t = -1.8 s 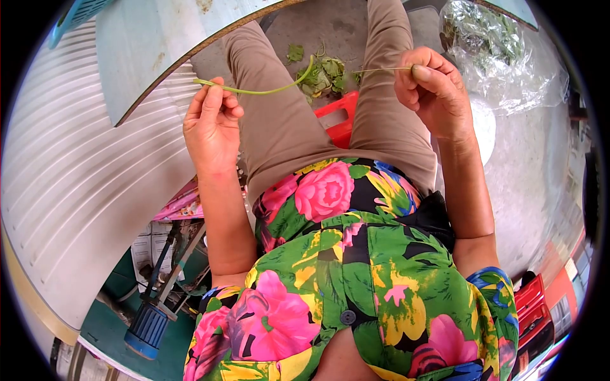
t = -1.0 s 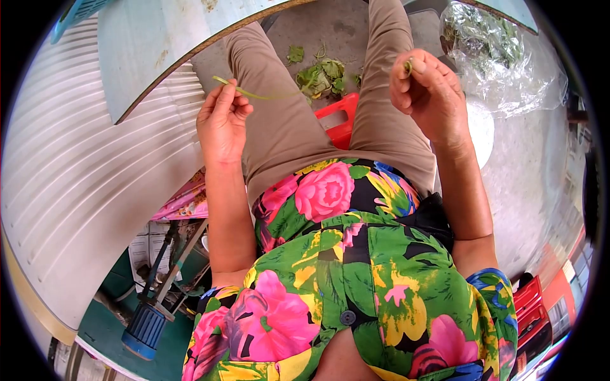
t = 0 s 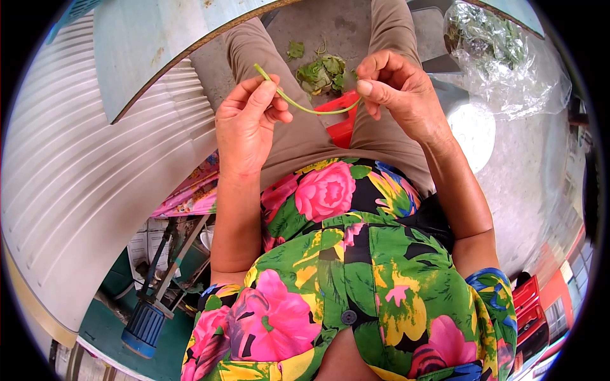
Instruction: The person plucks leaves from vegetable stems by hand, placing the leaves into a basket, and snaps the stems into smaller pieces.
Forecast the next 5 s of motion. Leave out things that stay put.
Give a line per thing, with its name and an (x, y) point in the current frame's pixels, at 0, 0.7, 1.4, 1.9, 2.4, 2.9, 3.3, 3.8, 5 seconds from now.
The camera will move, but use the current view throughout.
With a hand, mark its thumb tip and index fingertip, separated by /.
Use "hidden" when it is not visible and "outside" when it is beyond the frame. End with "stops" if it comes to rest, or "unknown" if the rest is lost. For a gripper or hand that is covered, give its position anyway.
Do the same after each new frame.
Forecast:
thin curved green stem: (305, 110) (294, 98) outside hidden hidden hidden hidden hidden hidden
right hand: (361, 85)/(362, 76) (358, 97)/(349, 74) (386, 44)/(379, 23) unknown

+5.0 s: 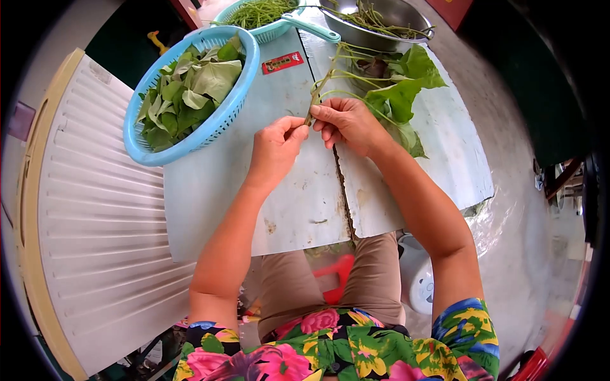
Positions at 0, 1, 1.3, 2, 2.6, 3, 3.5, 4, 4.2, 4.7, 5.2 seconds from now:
leafy vegetable vine: (374, 74) (367, 61) (349, 56) (352, 49) (356, 51) (356, 52) stops
long green leaf stalk: hidden (321, 91) (309, 126) (266, 169) (263, 193) (264, 195) (266, 205) (263, 203) (263, 203) (261, 199) (266, 196)
broad green leaf: hidden (403, 42) (420, 103) (314, 90) (290, 100) (300, 109) (307, 127) (307, 131) (308, 133) (276, 121) (288, 122)
left hand: (303, 128)/(303, 126) (290, 126)/(287, 124) (261, 113)/(291, 118) (264, 117)/(291, 116) (283, 130)/(290, 131) (286, 130)/(291, 134) (297, 138)/(302, 142) (295, 140)/(302, 141) (296, 142)/(303, 143) (283, 133)/(296, 131) (289, 138)/(295, 113)
right hand: (313, 108)/(316, 121) (304, 146)/(318, 146) (296, 187)/(313, 180) (298, 224)/(312, 213) (341, 88)/(312, 138) (296, 126)/(299, 136) (305, 114)/(302, 117) (318, 96)/(310, 106) (313, 107)/(313, 114) (349, 160)/(332, 162) (306, 112)/(314, 124)

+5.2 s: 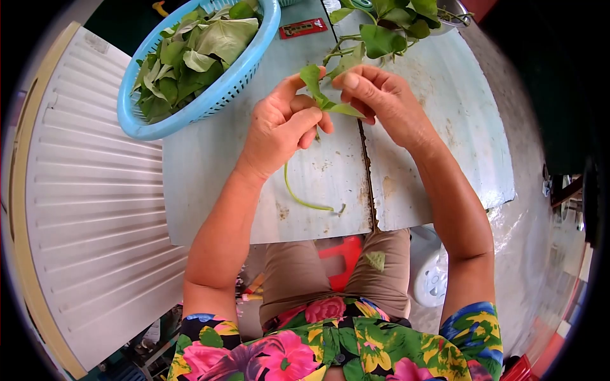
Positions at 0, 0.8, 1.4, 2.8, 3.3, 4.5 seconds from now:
leafy vegetable vine: (383, 29) (380, 29) (379, 31) (390, 12) (377, 24) (377, 31)
long green leaf stalk: (286, 176) (289, 173) (292, 174) (301, 156) (301, 153) (298, 130)
broad green leaf: (317, 90) (324, 83) (331, 85) outside hidden hidden
left hand: (317, 109)/(325, 80) (324, 107)/(327, 115) (328, 109)/(330, 117) (307, 91)/(314, 97) (308, 91)/(321, 94) (273, 82)/(276, 80)
right hand: (343, 80)/(348, 95) (341, 102)/(344, 94) (345, 106)/(350, 104) outside (332, 62)/(325, 70) (354, 131)/(348, 128)

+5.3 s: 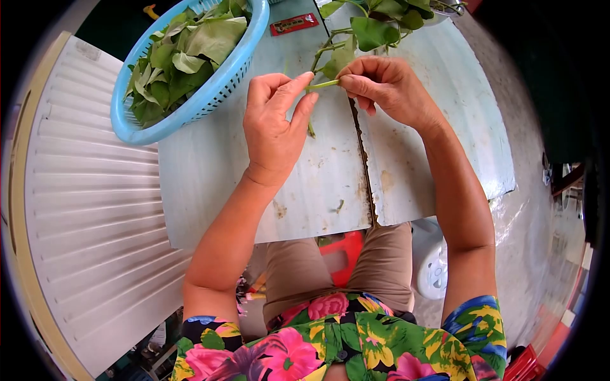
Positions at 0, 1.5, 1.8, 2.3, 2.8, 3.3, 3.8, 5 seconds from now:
leafy vegetable vine: (372, 24) (372, 24) (372, 24) (372, 24) (372, 24) (372, 24) (372, 24) (361, 36)
long green leaf stalk: (325, 85) (279, 73) (282, 74) (325, 66) outside hidden hidden hidden
left hand: (307, 97)/(302, 73) (301, 91)/(299, 83) (307, 94)/(306, 87) (305, 91)/(304, 78) (314, 99)/(315, 91) (308, 95)/(310, 86) (305, 90)/(303, 88) (316, 107)/(326, 95)
right hand: (344, 79)/(348, 88) (347, 146)/(343, 148) (333, 143)/(326, 136) (350, 63)/(345, 60) outside outside (333, 98)/(337, 98) (346, 105)/(358, 104)

